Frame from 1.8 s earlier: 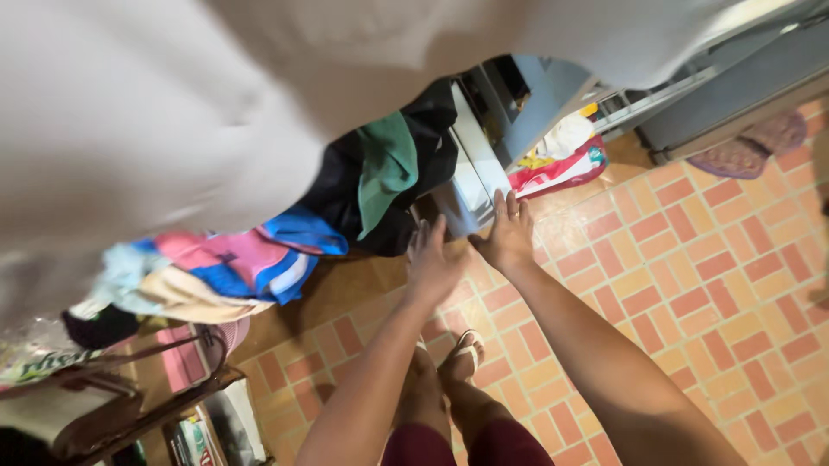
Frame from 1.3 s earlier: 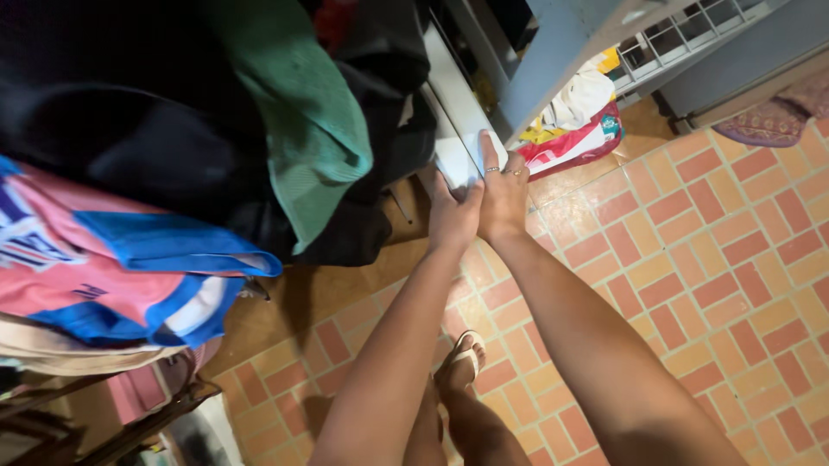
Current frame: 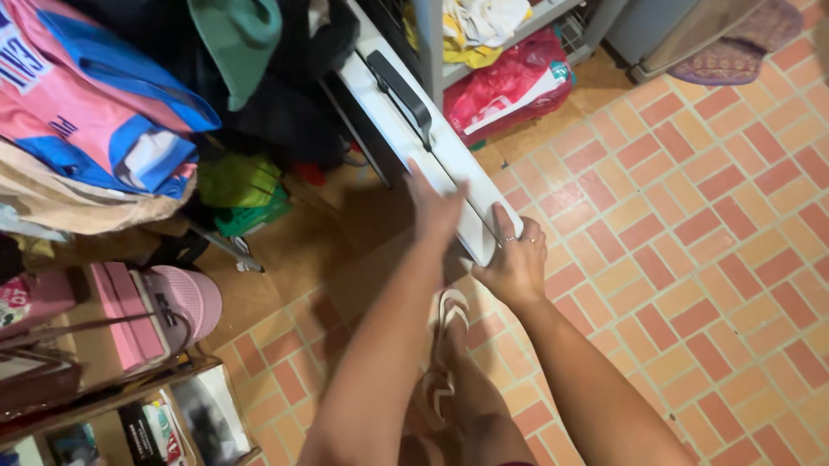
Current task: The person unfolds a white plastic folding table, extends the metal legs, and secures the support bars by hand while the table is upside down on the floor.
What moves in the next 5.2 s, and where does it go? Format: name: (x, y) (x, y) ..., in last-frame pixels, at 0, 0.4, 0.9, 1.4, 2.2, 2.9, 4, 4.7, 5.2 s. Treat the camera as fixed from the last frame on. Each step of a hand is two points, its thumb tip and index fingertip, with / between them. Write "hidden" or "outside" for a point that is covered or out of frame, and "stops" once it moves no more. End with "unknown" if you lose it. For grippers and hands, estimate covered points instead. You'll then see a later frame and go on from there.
white plastic folding table: (408, 129) (443, 190) (487, 227) (514, 239) (518, 232) (522, 231) (528, 240) (505, 225) (506, 228)
left hand: (468, 180)/(404, 158) (482, 167)/(467, 163) (519, 206)/(517, 207) (551, 225)/(554, 229) (536, 241)/(541, 249) (513, 231)/(526, 243) (524, 237)/(527, 248) (494, 218)/(496, 241) (500, 222)/(494, 249)
right hand: (473, 265)/(499, 205) (512, 327)/(539, 270) (579, 356)/(610, 288) (599, 316)/(630, 288) (549, 253)/(557, 229) (528, 219)/(557, 221) (515, 218)/(528, 203) (486, 190)/(517, 196) (489, 183)/(520, 188)

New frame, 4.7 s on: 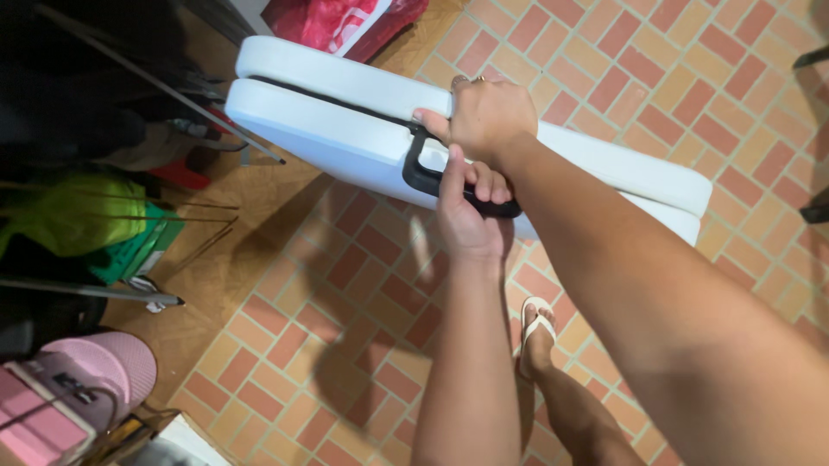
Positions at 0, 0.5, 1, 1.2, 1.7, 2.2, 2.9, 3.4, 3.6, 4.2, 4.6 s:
white plastic folding table: (460, 149) (462, 150) (458, 153) (457, 154) (441, 156) (444, 160) (442, 176) (447, 158) (449, 161) (464, 138) (490, 156)
left hand: (442, 147)/(463, 178) (454, 149)/(465, 191) (450, 155)/(457, 184) (451, 150)/(459, 186) (432, 152)/(441, 183) (438, 152)/(450, 163) (469, 184)/(444, 159) (474, 203)/(456, 151) (474, 178)/(464, 134) (463, 153)/(464, 143) (490, 182)/(489, 147)
right hand: (417, 117)/(465, 104) (416, 105)/(464, 91) (416, 104)/(458, 96) (412, 103)/(454, 92) (395, 107)/(440, 104) (393, 123)/(437, 102) (539, 123)/(525, 96) (433, 163)/(421, 137) (437, 166)/(418, 134) (467, 130)/(436, 97) (468, 95)/(481, 81)

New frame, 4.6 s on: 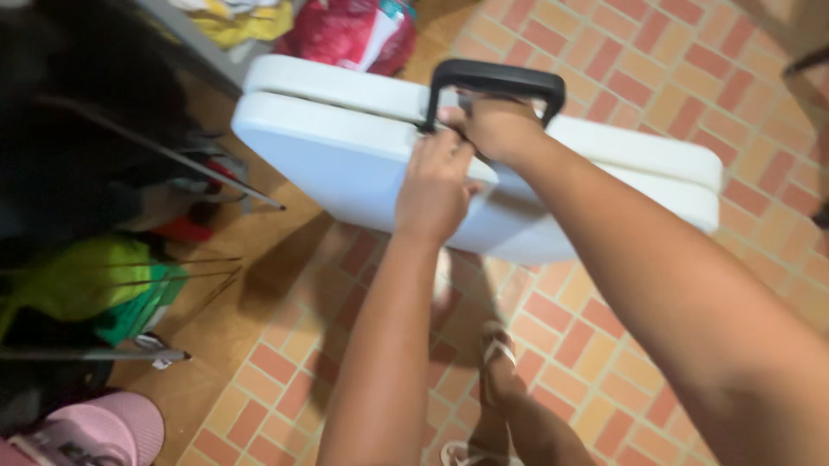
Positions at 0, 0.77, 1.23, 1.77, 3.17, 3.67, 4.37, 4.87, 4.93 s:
white plastic folding table: (473, 158) (438, 97) (431, 120) (434, 162) (423, 183) (425, 183) (435, 183) (443, 243) (440, 253)
left hand: (476, 183)/(469, 148) (482, 167)/(471, 113) (486, 167)/(452, 142) (451, 204)/(368, 195) (429, 225)/(361, 227) (395, 240)/(376, 234) (440, 236)/(367, 237) (433, 326)/(350, 350) (432, 353)/(351, 382)
right hand: (444, 105)/(456, 91) outside/(439, 6) (456, 17)/(475, 28) (423, 87)/(432, 67) (400, 144)/(394, 89) (419, 241)/(400, 196) (453, 192)/(464, 171) (458, 178)/(460, 153) (460, 181)/(462, 156)

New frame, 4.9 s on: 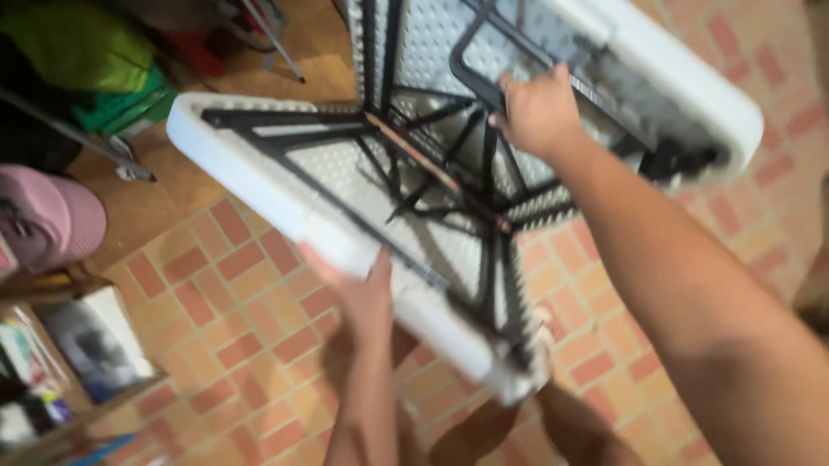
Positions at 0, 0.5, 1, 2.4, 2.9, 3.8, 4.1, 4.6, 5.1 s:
white plastic folding table: (443, 175) (405, 210) (390, 250) (385, 248) (410, 249) (410, 258) (406, 257) (410, 259) (404, 274)
left hand: (391, 258)/(306, 247) (302, 409)/(280, 394) (271, 434)/(256, 424) (306, 374)/(290, 343) (407, 346)/(414, 325) (412, 342)/(412, 330) (411, 350)/(412, 334) (451, 397)/(422, 339) (433, 401)/(416, 352)
right hand: (495, 121)/(510, 97) (487, 112)/(486, 83) (375, 144)/(373, 129) (375, 112)/(381, 94) (599, 21)/outside (671, 118)/(688, 111) (648, 141)/(665, 128) (586, 183)/(612, 157) (462, 282)/(466, 244)

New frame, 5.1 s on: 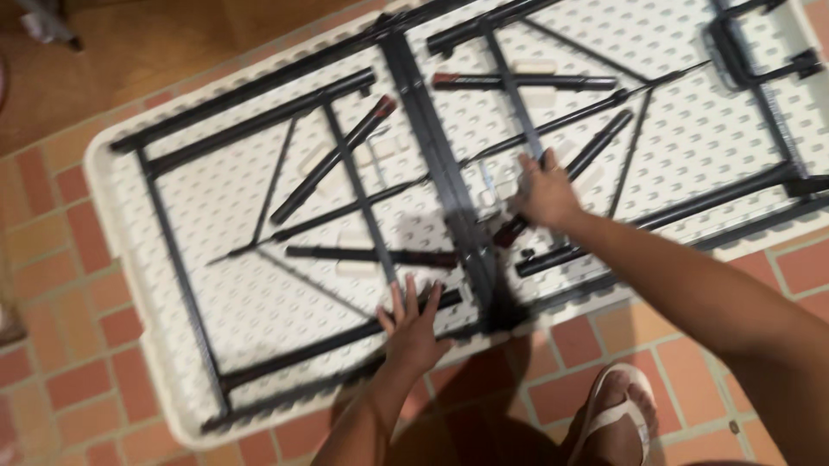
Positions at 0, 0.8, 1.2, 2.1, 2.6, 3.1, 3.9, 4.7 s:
L-shaped metal hex key: (488, 181) (488, 181) (486, 189) (494, 205) (495, 207) (497, 204) (492, 196) (464, 266)
left hand: (454, 347)/(439, 284) (440, 345)/(430, 287) (441, 347)/(433, 290) (442, 350)/(433, 291) (442, 352)/(433, 291) (441, 350)/(433, 290) (440, 346)/(431, 285) (459, 293)/(476, 279)
right hand: (512, 201)/(523, 153) (493, 242)/(477, 213) (496, 231)/(486, 216) (503, 235)/(505, 226) (502, 232)/(498, 233) (503, 230)/(502, 233) (493, 217)/(495, 225) (531, 266)/(529, 212)

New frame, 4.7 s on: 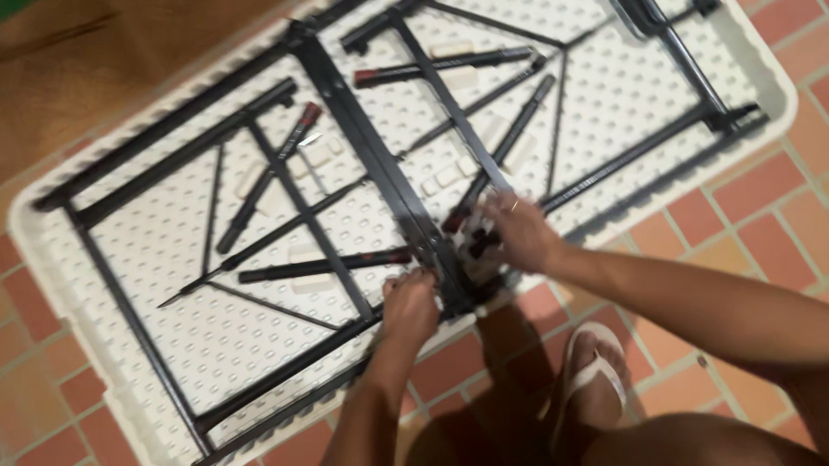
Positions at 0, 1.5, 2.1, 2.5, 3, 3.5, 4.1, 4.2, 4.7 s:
white plastic folding table: (382, 175) (389, 169) (466, 142) (507, 141) (718, 50) (401, 137) (409, 120) (416, 123) (418, 128)
L-shaped metal hex key: (425, 269) (416, 224) (641, 87) (752, 50) (582, 134) (506, 198) hidden hidden hidden
left hand: (424, 298)/(439, 280) (418, 234)/(414, 209) (631, 90)/(673, 23) (748, 21)/outside (565, 121)/(572, 101) (498, 201)/(487, 175) (479, 206)/(471, 173) (489, 202)/(480, 170) (527, 87)/(519, 44)
right hand: (488, 257)/(474, 204) (545, 215)/(526, 173) (807, 4)/(759, 12) outside outside outside outside outside outside

